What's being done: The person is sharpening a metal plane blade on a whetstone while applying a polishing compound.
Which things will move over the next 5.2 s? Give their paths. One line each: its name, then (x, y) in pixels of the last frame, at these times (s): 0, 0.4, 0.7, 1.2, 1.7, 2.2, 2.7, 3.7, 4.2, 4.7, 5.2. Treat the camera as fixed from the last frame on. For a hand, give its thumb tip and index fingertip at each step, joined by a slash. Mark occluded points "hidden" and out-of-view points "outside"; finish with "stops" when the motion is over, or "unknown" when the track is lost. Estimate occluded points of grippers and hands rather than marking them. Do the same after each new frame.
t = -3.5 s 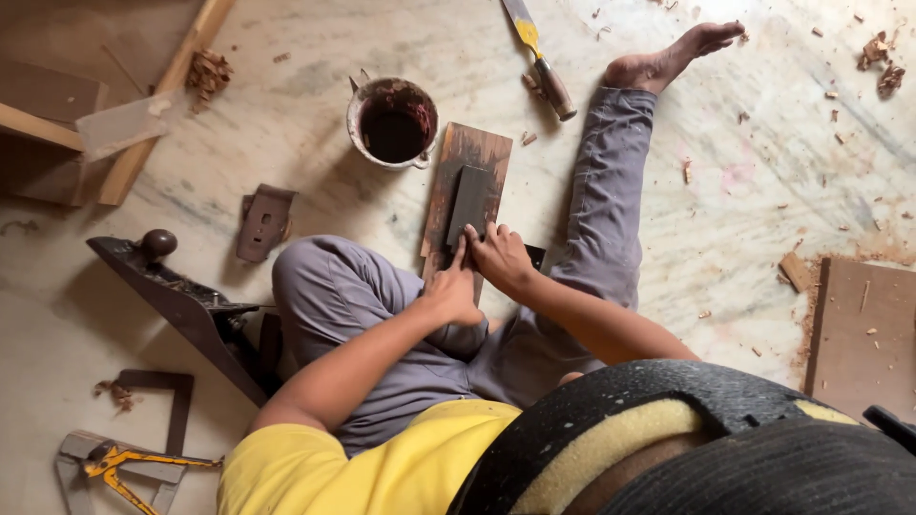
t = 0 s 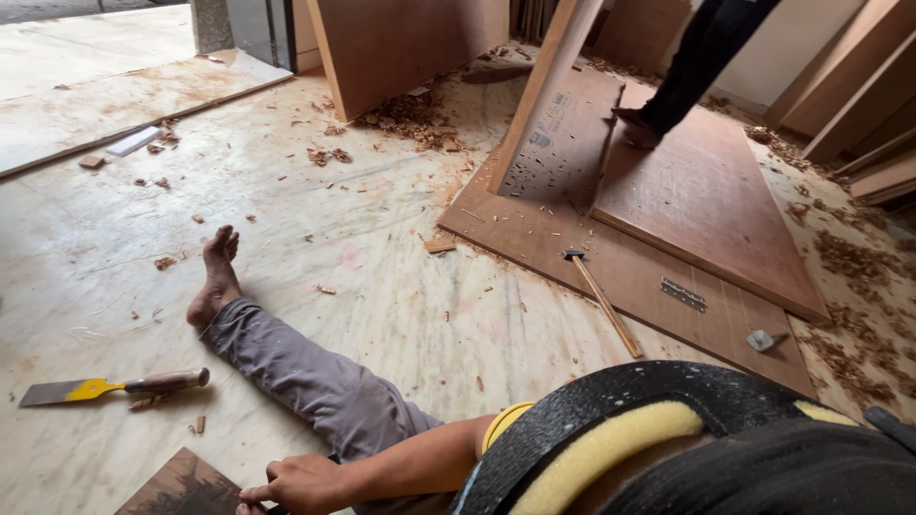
slotted metal plane blade: (272, 509) (260, 510) (262, 498) (252, 471) (255, 476) (229, 512) outside outside outside outside outside
right hand: (267, 509)/(236, 503) outside/(240, 498) outside/(248, 481) (275, 491)/(256, 445) (262, 484)/(255, 477) outside/(231, 493) outside/(214, 497) outside (235, 514)/(211, 500) outside/(206, 508) (235, 508)/(213, 489)

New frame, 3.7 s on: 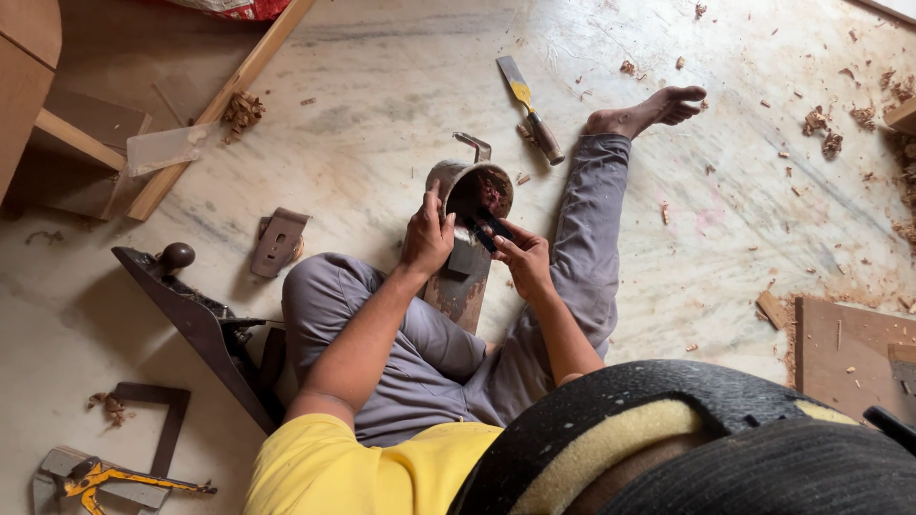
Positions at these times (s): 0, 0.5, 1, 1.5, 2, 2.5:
slotted metal plane blade: (487, 229) (495, 215) (490, 224) (510, 221) (519, 224) (551, 232)
stained white mug of polishing compound: (471, 196) (467, 196) (467, 195) (467, 195) (494, 194) (457, 141)
left hand: (452, 215)/(435, 181) (451, 213)/(434, 185) (450, 211)/(435, 183) (448, 209)/(434, 186) (476, 206)/(465, 175) (599, 196)/(596, 157)
right hand: (497, 237)/(498, 217) (519, 238)/(520, 213) (506, 235)/(509, 212) (526, 236)/(533, 212) (533, 234)/(539, 215) (567, 261)/(574, 240)

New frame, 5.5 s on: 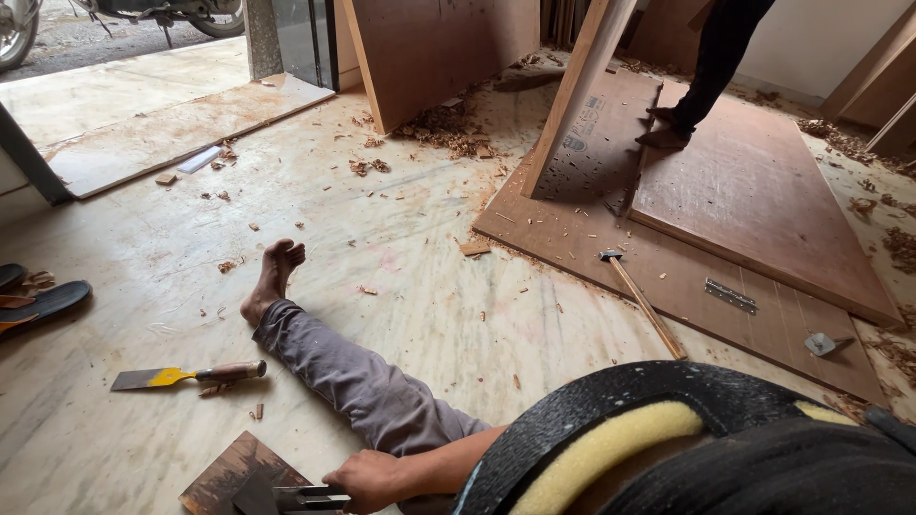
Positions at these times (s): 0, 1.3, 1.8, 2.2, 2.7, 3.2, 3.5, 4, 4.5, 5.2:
slotted metal plane blade: (298, 499) (306, 496) (313, 477) (296, 462) (281, 446) (280, 465) (266, 500) (283, 481) (261, 478) (277, 495)
right hand: (343, 512)/(328, 491) (330, 505)/(318, 491) (328, 489)/(317, 480) (310, 469)/(304, 458) (306, 444)/(295, 436) (313, 460)/(292, 452) (295, 484)/(277, 486) (291, 479)/(284, 480) (299, 471)/(277, 465) (292, 486)/(283, 482)

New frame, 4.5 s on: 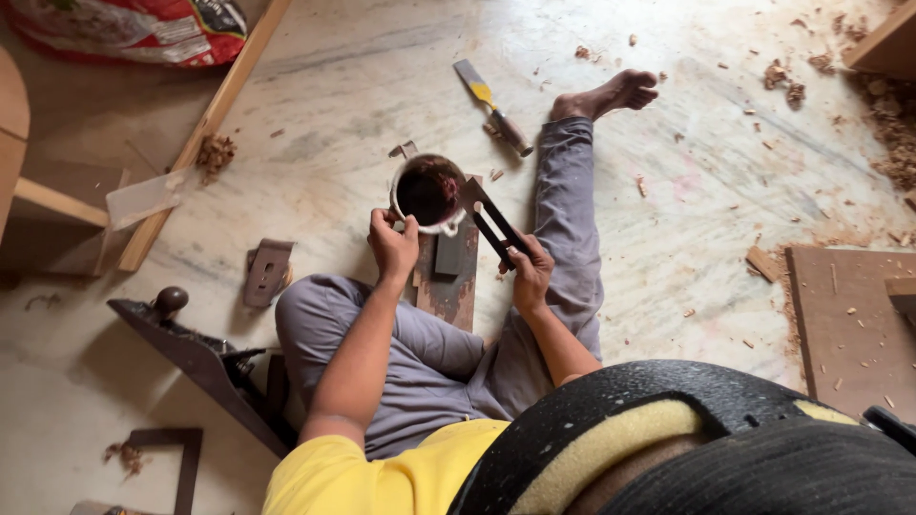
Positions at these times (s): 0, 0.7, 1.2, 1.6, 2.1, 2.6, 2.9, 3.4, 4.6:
slotted metal plane blade: (494, 223) (479, 239) (530, 185) (496, 206) (492, 212) (489, 194) (471, 213) (485, 239) (478, 236)
stained white mug of polishing compound: (429, 193) (343, 173) (358, 154) (361, 167) stops
left hand: (410, 215)/(394, 217) (340, 194)/(324, 204) (349, 181)/(342, 192) (411, 197)/(405, 204) (438, 209)/(430, 217) (443, 220)/(421, 205) (459, 221)/(457, 223) (474, 243)/(470, 242) (460, 220)/(446, 234)
right hand: (513, 249)/(509, 229) (491, 247)/(488, 237) (566, 208)/(551, 202) (532, 213)/(519, 209) (525, 217)/(514, 213) (512, 214)/(506, 198) (485, 235)/(482, 209) (466, 267)/(479, 232) (491, 263)/(496, 220)

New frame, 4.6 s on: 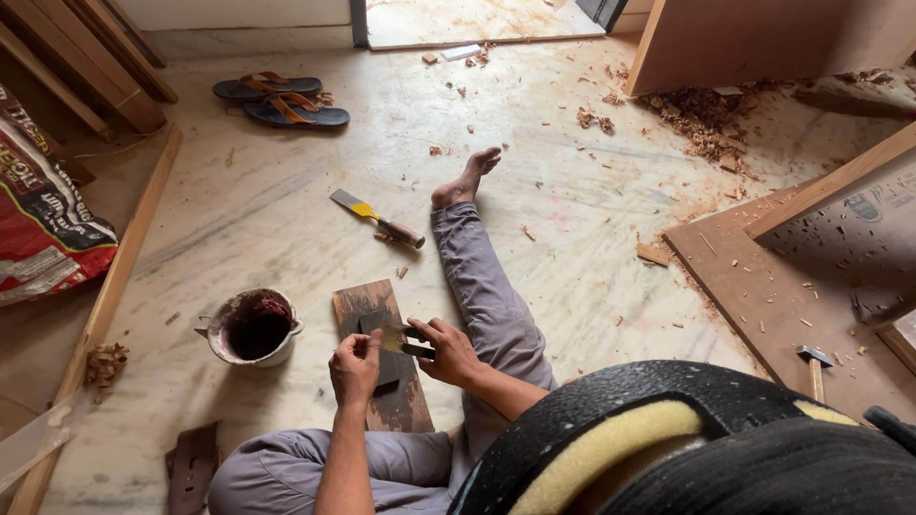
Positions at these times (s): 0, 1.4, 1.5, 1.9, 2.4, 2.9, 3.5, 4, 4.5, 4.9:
left hand: (378, 330)/(371, 348) (352, 328)/(346, 339) (347, 326)/(346, 337) (369, 329)/(358, 342) (376, 334)/(365, 347) (379, 336)/(366, 347) (377, 337)/(372, 347) (387, 342)/(374, 355) (377, 337)/(371, 348) (387, 341)/(371, 355)

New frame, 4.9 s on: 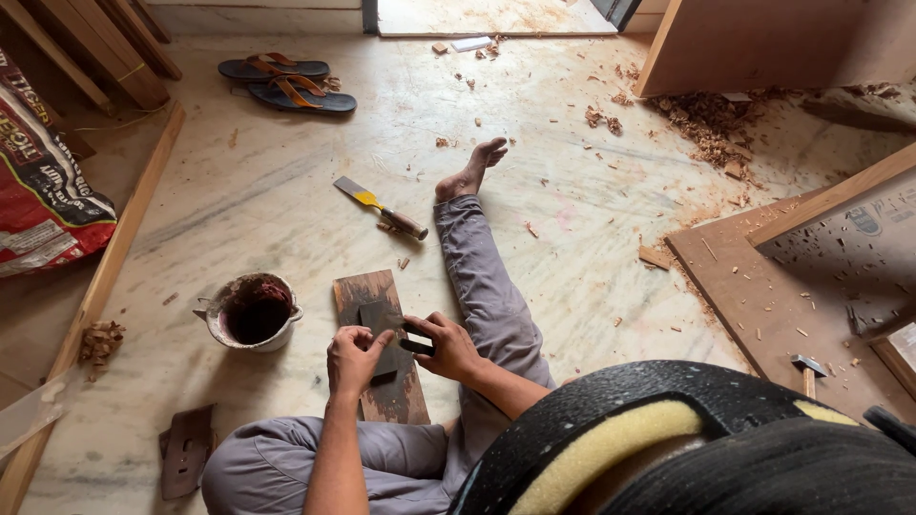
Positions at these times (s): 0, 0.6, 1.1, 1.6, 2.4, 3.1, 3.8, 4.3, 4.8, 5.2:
left hand: (387, 330)/(370, 343) (376, 325)/(369, 341) (388, 330)/(368, 346) (372, 322)/(364, 340) (379, 326)/(366, 347) (353, 313)/(348, 324) (362, 323)/(346, 324) (368, 323)/(349, 314) (385, 334)/(350, 296) (387, 331)/(372, 327)

